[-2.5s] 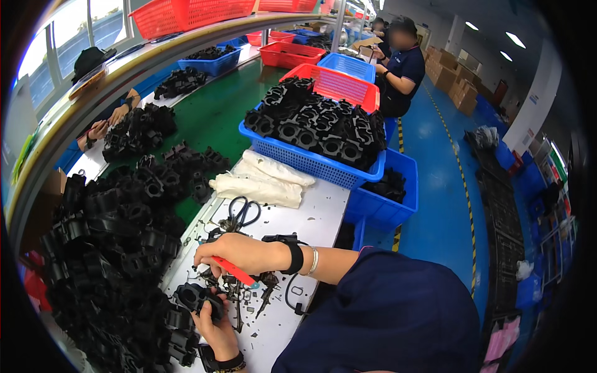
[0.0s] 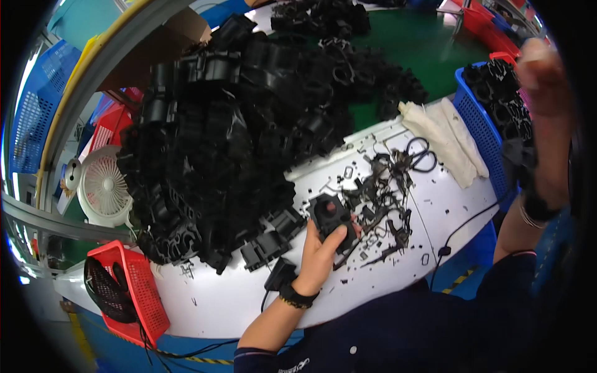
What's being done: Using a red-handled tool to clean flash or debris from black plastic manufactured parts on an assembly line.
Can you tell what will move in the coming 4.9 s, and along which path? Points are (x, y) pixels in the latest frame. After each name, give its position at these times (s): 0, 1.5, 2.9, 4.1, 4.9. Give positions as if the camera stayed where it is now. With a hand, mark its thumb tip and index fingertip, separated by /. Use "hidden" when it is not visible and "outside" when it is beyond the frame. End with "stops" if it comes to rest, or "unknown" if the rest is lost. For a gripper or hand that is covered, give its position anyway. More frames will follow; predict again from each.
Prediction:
black plastic part with two round holes: (332, 220) (328, 217) (325, 218) (343, 216) (346, 218)
red-handled trimming knife: hidden (405, 191) (398, 194) (405, 197) (386, 193)
left hand: (339, 231)/(332, 211) (337, 221)/(333, 203) (335, 223)/(329, 205) (354, 227)/(336, 200) (349, 232)/(355, 205)

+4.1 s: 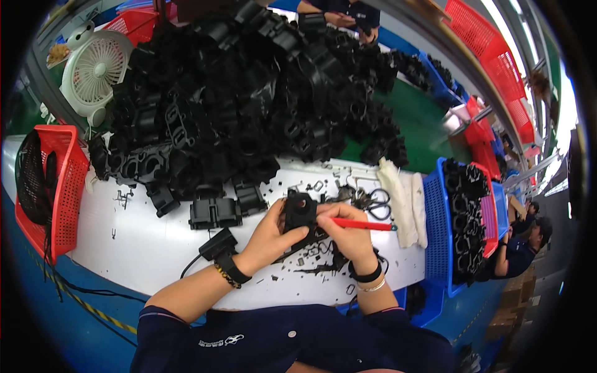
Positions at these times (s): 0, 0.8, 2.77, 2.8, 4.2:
red-handled trimming knife: (359, 224) (350, 211) (344, 213) (346, 214) (367, 220)
left hand: (306, 229)/(298, 201) (307, 229)/(318, 211) (311, 240)/(316, 215) (312, 241)/(317, 215) (317, 245)/(309, 204)
right hand: (319, 218)/(319, 218) (333, 215)/(333, 222) (336, 215)/(332, 224) (336, 217)/(332, 226) (344, 216)/(339, 204)

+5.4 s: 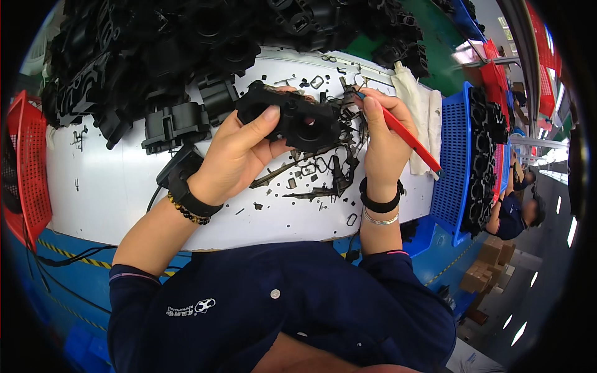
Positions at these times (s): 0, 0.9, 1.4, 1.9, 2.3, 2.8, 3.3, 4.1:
black plastic part with two round holes: (289, 118) (285, 120) (286, 125) (282, 115) (279, 119) (279, 116) (279, 114) (277, 120)
red-handled trimming knife: (399, 131) (386, 141) (380, 129) (383, 144) (375, 156) (363, 175) (347, 183) (381, 166)
left hand: (277, 109)/(293, 89) (275, 104)/(297, 102) (268, 105)/(299, 103) (270, 107)/(296, 98) (295, 128)/(299, 106) (296, 128)/(298, 116) (298, 129)/(305, 117) (293, 136)/(290, 99)
right hand: (361, 102)/(362, 97) (337, 118)/(336, 124) (356, 125)/(348, 137) (339, 143)/(337, 135) (320, 156)/(325, 142) (312, 151)/(324, 136) (311, 140)/(328, 130) (331, 146)/(341, 133)

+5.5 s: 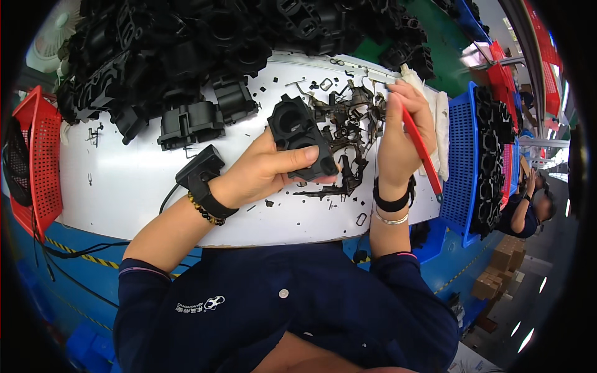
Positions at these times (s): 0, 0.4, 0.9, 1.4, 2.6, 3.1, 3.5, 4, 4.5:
black plastic part with two round holes: (300, 136) (293, 130) (294, 132) (296, 127) (284, 143) (287, 143) (288, 145) (297, 135) (309, 128)
red-handled trimming knife: (418, 145) (390, 144) (368, 158) (375, 149) (361, 153) (364, 156) (367, 160) (386, 139) (370, 136)
left hand: (310, 148)/(321, 117) (309, 146)/(301, 90) (317, 150)/(307, 96) (313, 144)/(297, 88) (275, 105)/(294, 127) (284, 112)/(288, 126) (283, 113)/(291, 129) (292, 110)/(297, 122) (317, 117)/(308, 109)
right hand: (381, 98)/(388, 97) (343, 125)/(346, 117) (317, 142)/(324, 131) (334, 119)/(338, 115) (309, 136)/(308, 132) (312, 136)/(313, 138) (316, 140)/(320, 142) (338, 125)/(335, 120) (331, 123)/(330, 121)

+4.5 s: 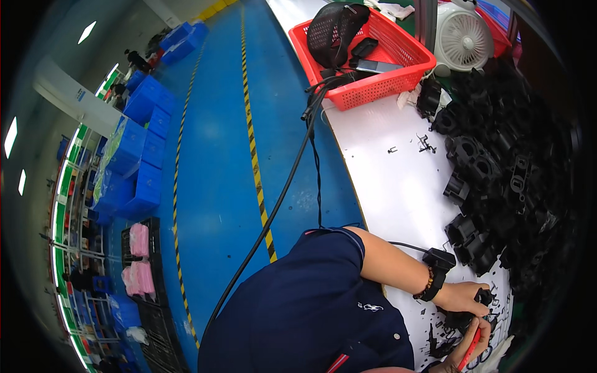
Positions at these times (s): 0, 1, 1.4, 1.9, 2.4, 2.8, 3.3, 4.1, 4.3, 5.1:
red-handled trimming knife: (471, 347) (469, 347) (469, 343) (465, 359) (455, 359) (454, 354) (450, 346) (464, 358) stops
left hand: (482, 312)/(480, 303) (485, 305)/(483, 294) (490, 297)/(483, 300) (492, 303)/(485, 307) (485, 294)/(477, 304) (484, 299)/(479, 302) (483, 300)/(477, 303) (483, 302)/(482, 297) stops
right hand: (475, 320)/(475, 319) (472, 321)/(474, 318) (478, 317)/(483, 312) (482, 329)/(479, 328) (473, 323)/(474, 325) (463, 321)/(468, 317) (475, 319)/(478, 321) (470, 329)/(474, 325) (466, 328)/(471, 329) (457, 328)/(466, 326)

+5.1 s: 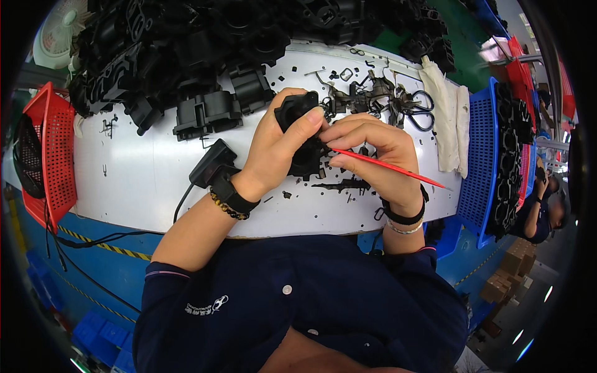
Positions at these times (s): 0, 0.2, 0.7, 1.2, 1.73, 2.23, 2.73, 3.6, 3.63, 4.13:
black plastic part with two round holes: (303, 135) (304, 136) (306, 137) (306, 137) (305, 137) (305, 137) (302, 125) (304, 116) (304, 116) (315, 112)
red-handled trimming knife: (387, 167) (388, 166) (391, 166) (390, 166) (391, 155) (391, 160) (401, 148) (400, 156) stops
left hand: (318, 113)/(316, 104) (320, 114)/(315, 102) (322, 116)/(318, 105) (324, 115)/(318, 105) (323, 115)/(317, 105) (325, 116)/(318, 105) (271, 87)/(311, 88) (289, 100)/(304, 77) (291, 102)/(304, 77) (298, 110)/(306, 75)
right hand: (333, 160)/(337, 147) (331, 162)/(336, 146) (333, 163)/(336, 146) (331, 156)/(333, 145) (334, 155)/(335, 143) (331, 154)/(333, 144) (348, 128)/(354, 119) (340, 141)/(348, 132) (340, 141)/(347, 132) (364, 115)/(376, 110)

